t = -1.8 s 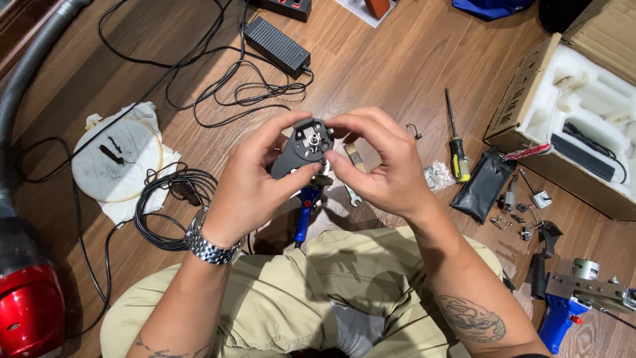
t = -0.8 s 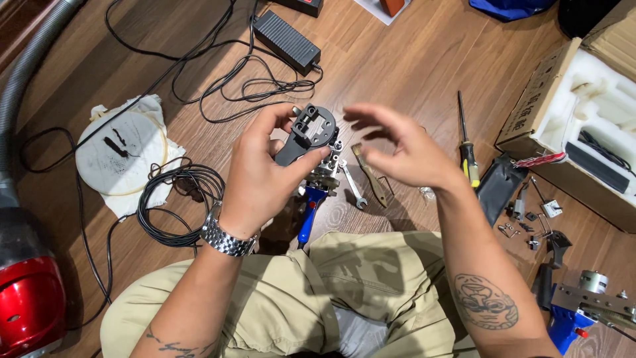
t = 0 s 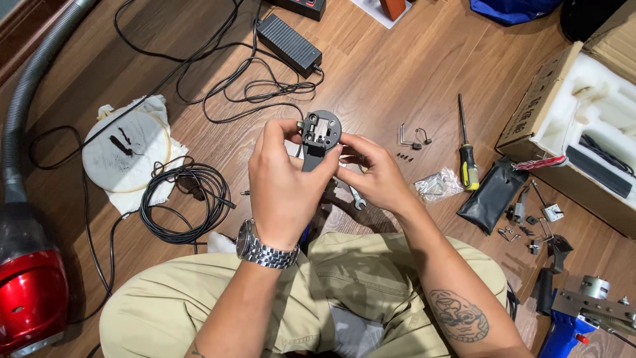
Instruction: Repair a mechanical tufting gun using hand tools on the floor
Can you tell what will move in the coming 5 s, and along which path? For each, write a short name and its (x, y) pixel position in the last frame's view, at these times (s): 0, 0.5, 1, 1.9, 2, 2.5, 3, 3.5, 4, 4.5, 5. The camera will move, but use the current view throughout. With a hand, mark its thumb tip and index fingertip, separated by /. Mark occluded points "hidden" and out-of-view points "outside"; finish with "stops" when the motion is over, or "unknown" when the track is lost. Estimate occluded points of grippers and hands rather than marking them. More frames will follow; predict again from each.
grey round bracket with black handle: (316, 149) (323, 154) (319, 162) (316, 176) (317, 178) (312, 174) (314, 177) (322, 178) stops
left hand: (333, 151)/(299, 129) (339, 157)/(311, 135) (336, 166)/(309, 134) (322, 170)/(309, 135) (305, 157)/(307, 134) (303, 151)/(303, 132) (305, 157)/(305, 133) (309, 153)/(315, 135) (327, 146)/(326, 127) stops
right hand: (338, 170)/(332, 137) (336, 169)/(330, 137) (333, 168)/(328, 134) (337, 162)/(329, 135) (338, 160)/(330, 132) (340, 158)/(331, 132) (333, 169)/(328, 135) (345, 168)/(341, 135) (354, 171)/(348, 137) (355, 181)/(359, 133) (333, 200)/(330, 150)

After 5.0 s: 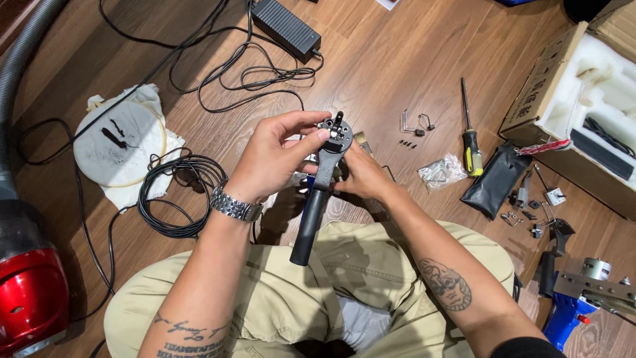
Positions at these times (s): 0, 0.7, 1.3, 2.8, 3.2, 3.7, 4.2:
grey round bracket with black handle: (327, 167) (310, 170) (288, 178) (295, 174) (294, 176) (297, 175) (299, 174)
blue-handled tufting gun: (314, 179) (320, 184) (295, 188) (294, 178) stops
left hand: (325, 132)/(326, 114) (322, 142)/(334, 126) (315, 169)/(336, 164) (314, 192)/(315, 158) (324, 196)/(318, 158) (324, 190)/(318, 154) (322, 193)/(320, 153)
right hand: (333, 189)/(329, 138) (306, 196)/(335, 149) (355, 186)/(357, 149) (337, 184)/(328, 155) (337, 187)/(326, 160) (338, 185)/(330, 154) (335, 189)/(333, 157)

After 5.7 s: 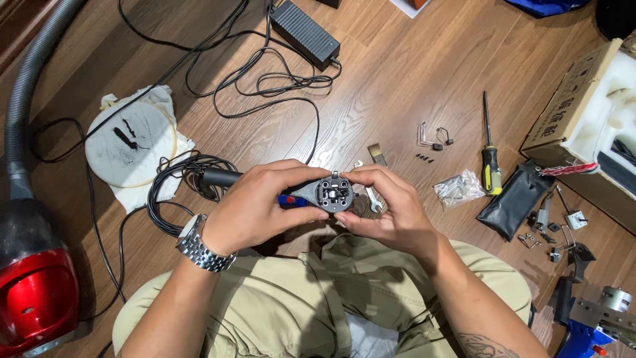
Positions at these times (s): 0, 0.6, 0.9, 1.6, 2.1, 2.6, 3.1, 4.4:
right hand: (338, 214)/(343, 176) (340, 219)/(342, 172) (347, 208)/(349, 180) (347, 199)/(337, 188) (352, 201)/(340, 190) (352, 202)/(344, 190) (360, 199)/(354, 192) (457, 121)/(451, 116)

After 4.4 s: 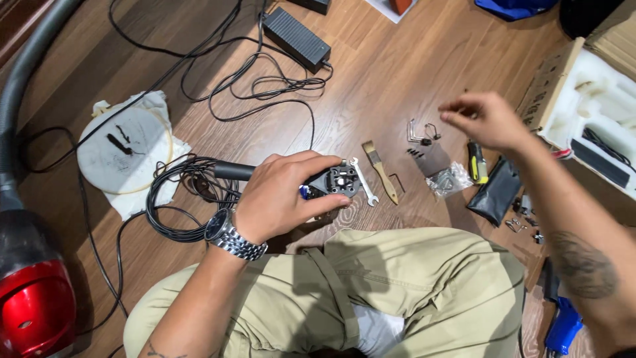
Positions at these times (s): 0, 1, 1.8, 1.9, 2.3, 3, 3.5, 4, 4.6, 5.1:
small black screw: (421, 154) (395, 152) (356, 173) (356, 174) (355, 176) (354, 175) (349, 172) (349, 172) hidden hidden
small black hex key: (399, 181) (399, 181) hidden hidden hidden hidden (395, 178) (391, 148) (368, 171) (368, 176)
right hand: (445, 116)/(439, 113) (396, 159)/(392, 149) (373, 174)/(358, 171) (370, 176)/(356, 172) (369, 178)/(357, 177) (363, 176)/(355, 170) (398, 178)/(396, 169) (395, 148)/(385, 140) (379, 165)/(363, 160) (374, 167)/(351, 161)

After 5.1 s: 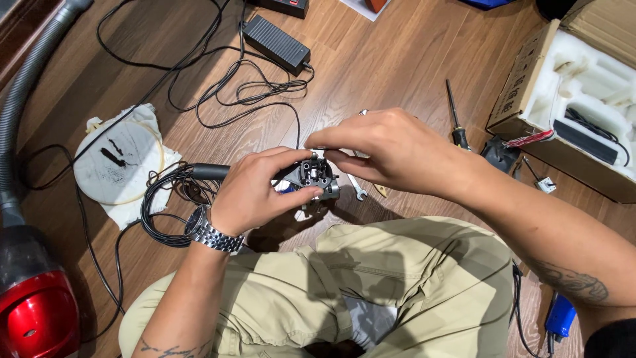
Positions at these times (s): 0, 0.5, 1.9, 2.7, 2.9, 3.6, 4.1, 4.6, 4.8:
small black hex key: (325, 157) (323, 161) (318, 165) (318, 163) (320, 165) (319, 159) (315, 167) stops
right hand: (335, 151)/(313, 147) (337, 154)/(348, 142) (328, 163)/(316, 158) (334, 157)/(329, 152) (345, 172)/(323, 167) (332, 163)/(329, 162) (338, 167)/(326, 165) (327, 164)/(316, 154) (329, 166)/(323, 161)

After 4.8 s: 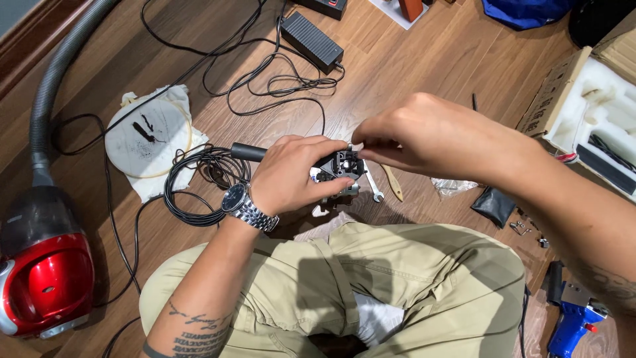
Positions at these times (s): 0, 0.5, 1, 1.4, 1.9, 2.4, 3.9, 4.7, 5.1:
right hand: (373, 153)/(367, 148) (380, 153)/(373, 150) (371, 150)/(365, 141) (380, 149)/(373, 142) (373, 152)/(370, 147) (365, 155)/(361, 146) (364, 153)/(356, 140) (359, 139)/(383, 152) (384, 151)/(364, 144)

